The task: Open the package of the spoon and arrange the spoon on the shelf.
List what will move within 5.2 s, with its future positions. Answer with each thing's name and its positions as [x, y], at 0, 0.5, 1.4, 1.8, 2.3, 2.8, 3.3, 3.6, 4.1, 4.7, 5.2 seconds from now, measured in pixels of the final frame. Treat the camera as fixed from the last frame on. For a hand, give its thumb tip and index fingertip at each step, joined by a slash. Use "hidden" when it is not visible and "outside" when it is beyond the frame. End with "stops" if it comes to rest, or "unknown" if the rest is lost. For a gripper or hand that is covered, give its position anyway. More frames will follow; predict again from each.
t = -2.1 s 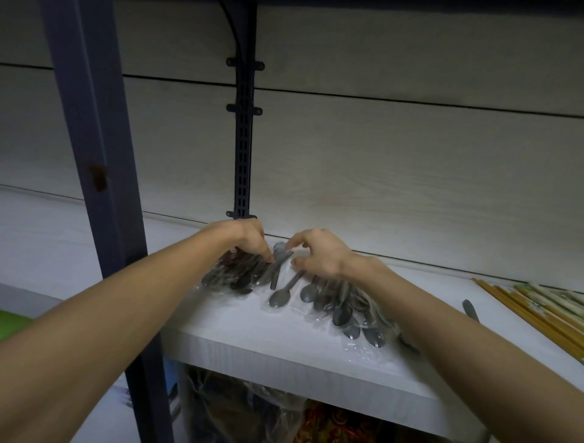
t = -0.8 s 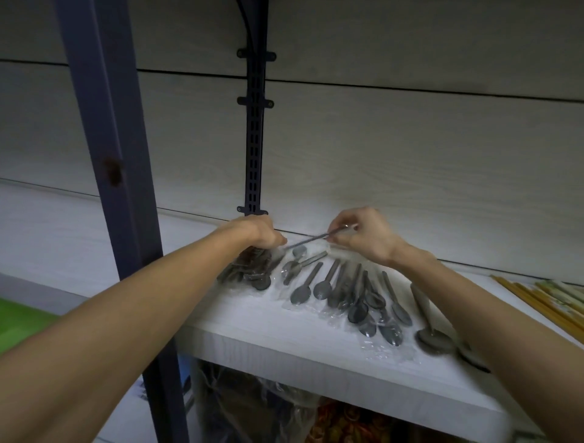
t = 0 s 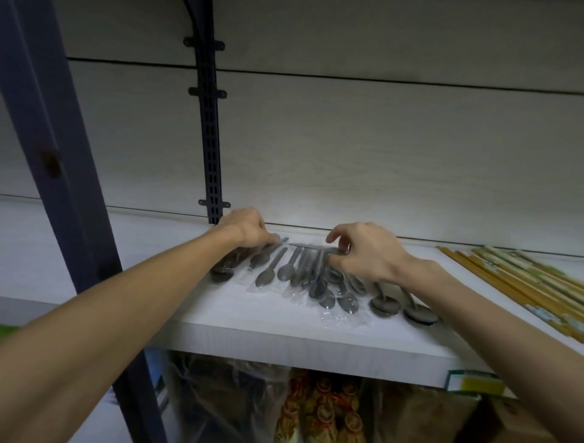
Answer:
single wrapped metal spoon: [321, 248] [323, 249] [318, 266] hidden hidden hidden hidden hidden hidden hidden hidden
bunch of wrapped spoons: [231, 259] [229, 255] [214, 262] [213, 259] [217, 258] [218, 257] [220, 258] [217, 260] stops
left hand: [284, 238]/[262, 246] [277, 229]/[268, 220] [277, 247]/[306, 240] [242, 243]/[229, 231] [247, 232]/[238, 236] [250, 232]/[239, 232] [246, 235]/[234, 234] [282, 227]/[269, 233] [245, 245]/[224, 236] [249, 241]/[226, 231] [240, 246]/[225, 236]
right hand: [329, 253]/[325, 239] [316, 250]/[324, 245] [326, 216]/[327, 237] [262, 240]/[269, 245] [268, 240]/[274, 246] [268, 228]/[280, 244] [262, 244]/[273, 250] [298, 236]/[307, 237] [257, 250]/[270, 248] [262, 252]/[276, 251] [264, 252]/[276, 252]

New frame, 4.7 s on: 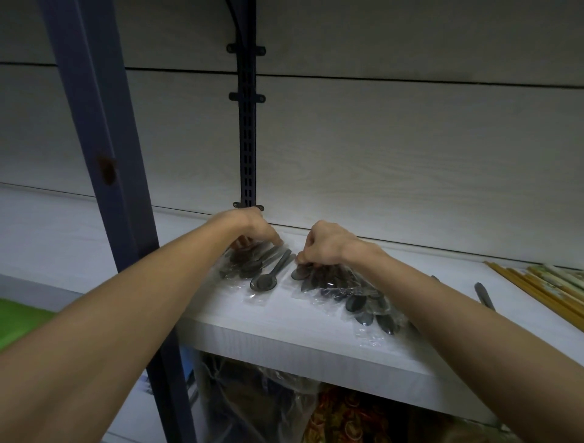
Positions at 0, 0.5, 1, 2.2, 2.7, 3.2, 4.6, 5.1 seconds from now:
bunch of wrapped spoons: [249, 261] [248, 262] [253, 259] [280, 288] [284, 286] [283, 285] [266, 284] [267, 286]
bunch of wrapped spoons: [343, 289] [345, 288] [347, 286] [349, 298] [327, 299] [330, 295] stops
left hand: [281, 246]/[259, 235] [272, 251]/[258, 240] [269, 238]/[267, 243] [318, 265]/[292, 264] [296, 271]/[289, 261] [304, 262]/[286, 248] [298, 271]/[271, 244] [301, 266]/[265, 267]
right hand: [294, 258]/[308, 257] [297, 259]/[309, 259] [320, 237]/[322, 242] [345, 266]/[341, 281] [326, 270]/[331, 287] [319, 270]/[336, 272] [291, 241]/[292, 240] [303, 241]/[310, 235]

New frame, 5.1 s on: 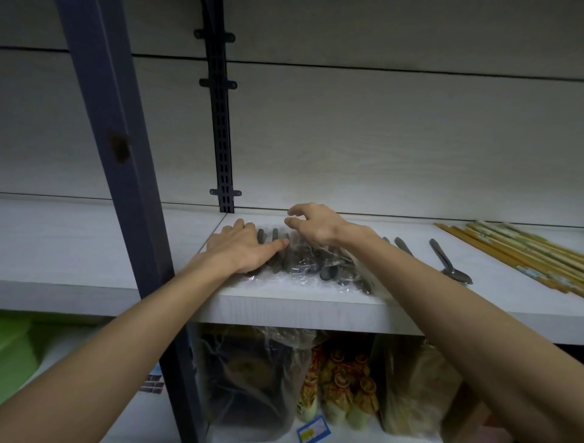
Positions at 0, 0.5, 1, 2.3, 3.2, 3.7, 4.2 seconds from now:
bunch of wrapped spoons: [319, 261] [321, 263] [322, 263] [324, 264] [306, 258] stops
left hand: [289, 239]/[253, 245] [281, 228]/[258, 232] [268, 223]/[241, 231] [319, 232]/[298, 237] [279, 243]/[244, 249] [279, 237]/[252, 235] [284, 245]/[253, 237]
right hand: [286, 217]/[290, 213] [296, 226]/[307, 226] [305, 221]/[313, 218] [320, 237]/[325, 245] [291, 262]/[320, 247] [290, 263]/[322, 247] [306, 254]/[327, 248]

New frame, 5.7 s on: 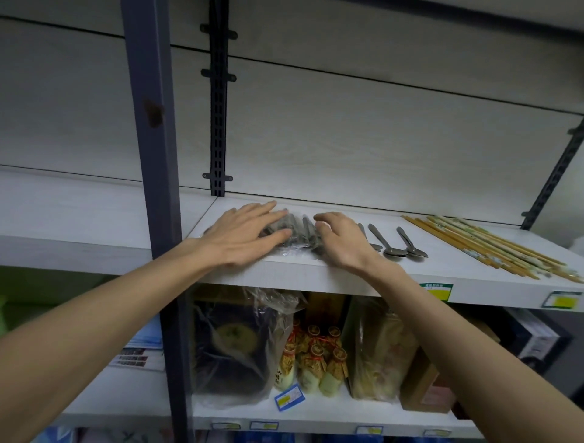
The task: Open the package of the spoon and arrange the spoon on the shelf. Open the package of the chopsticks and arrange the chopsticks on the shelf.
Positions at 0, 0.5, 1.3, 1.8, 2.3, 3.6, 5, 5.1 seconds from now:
bunch of wrapped spoons: [269, 230] [269, 233] [248, 235] [243, 238] [245, 239] [258, 235] [270, 234] [283, 226]
bunch of wrapped spoons: [308, 234] [303, 236] [300, 240] [299, 244] [299, 244] [297, 240] [297, 237] [293, 232]
left hand: [290, 231]/[289, 208] [294, 239]/[295, 217] [261, 207]/[242, 204] [264, 199]/[239, 199] [272, 204]/[248, 212] [280, 222]/[256, 208] [276, 217]/[265, 207] [288, 209]/[275, 199]
right hand: [320, 222]/[317, 220] [308, 232]/[307, 225] [288, 213]/[305, 213] [282, 204]/[298, 203] [276, 206]/[295, 202] [299, 219]/[303, 213] [303, 218]/[310, 230] [316, 213]/[320, 229]

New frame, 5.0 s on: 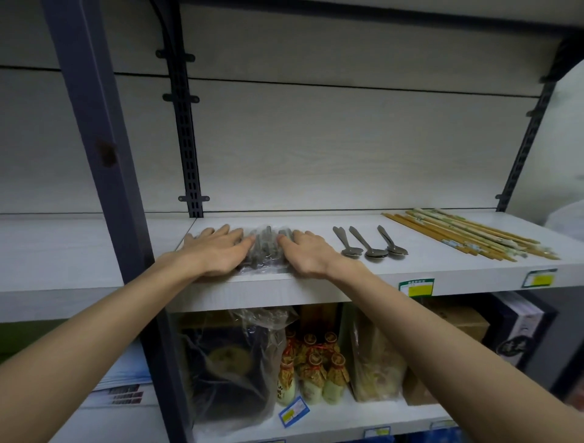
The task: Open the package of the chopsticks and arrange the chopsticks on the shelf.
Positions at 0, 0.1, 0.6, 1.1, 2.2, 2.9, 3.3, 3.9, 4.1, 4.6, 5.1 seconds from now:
bunch of wrapped spoons: [250, 251] [274, 241] stops
bunch of brown wooden chopsticks: [431, 234] [431, 234] [431, 234] [460, 241] [461, 245] [467, 236] [472, 237] [473, 226] [485, 191] [469, 171] [455, 172]
bunch of green-printed wrapped chopsticks: [470, 232] [470, 232] [470, 232] [436, 233] [445, 234] [452, 232] [456, 232] [472, 234] [463, 234] stops
left hand: [253, 234]/[243, 224] [264, 225]/[252, 215] [403, 224]/[391, 210] [459, 234]/[447, 230] [445, 236]/[456, 234] [463, 231]/[451, 230] [457, 231]/[463, 231] [454, 220]/[468, 220] [479, 197]/[486, 194] [470, 173]/[475, 169] [459, 171]/[463, 171]
right hand: [280, 232]/[291, 241] [292, 226]/[301, 239] [446, 228]/[442, 214] [475, 230]/[465, 228] [469, 233]/[456, 228] [516, 198]/[504, 196] [521, 195]/[502, 200] [544, 191]/[514, 198] [548, 194]/[517, 199] [532, 187]/[503, 200] [521, 189]/[495, 207]

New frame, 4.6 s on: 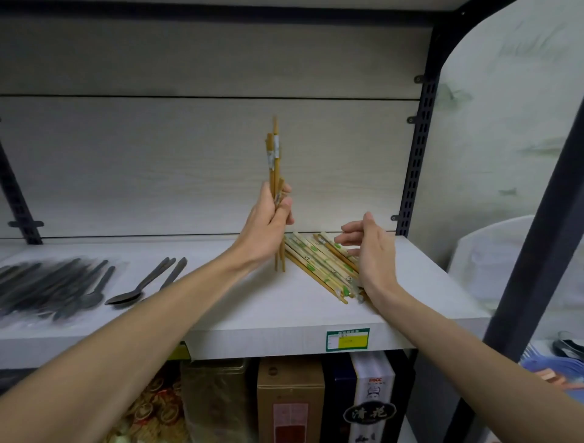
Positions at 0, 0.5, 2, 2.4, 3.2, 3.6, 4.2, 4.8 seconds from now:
bunch of brown wooden chopsticks: [276, 196] [275, 196] [263, 213] [261, 266] [269, 284] [273, 281] stops
bunch of green-printed wrapped chopsticks: [327, 265] [327, 265] [327, 265] [336, 263] [342, 264] stops
left hand: [285, 197]/[290, 193] [284, 195]/[290, 195] [273, 194]/[276, 194] [273, 245]/[278, 248] [284, 255]/[278, 252] [302, 254]/[288, 242] [298, 264]/[297, 253] [307, 262]/[301, 251]
right hand: [371, 214]/[343, 230] [359, 217]/[333, 239] [345, 225]/[328, 242] [312, 269]/[307, 261] [320, 265]/[317, 266] [312, 262]/[314, 273] [321, 270]/[319, 259] [331, 258]/[328, 256]

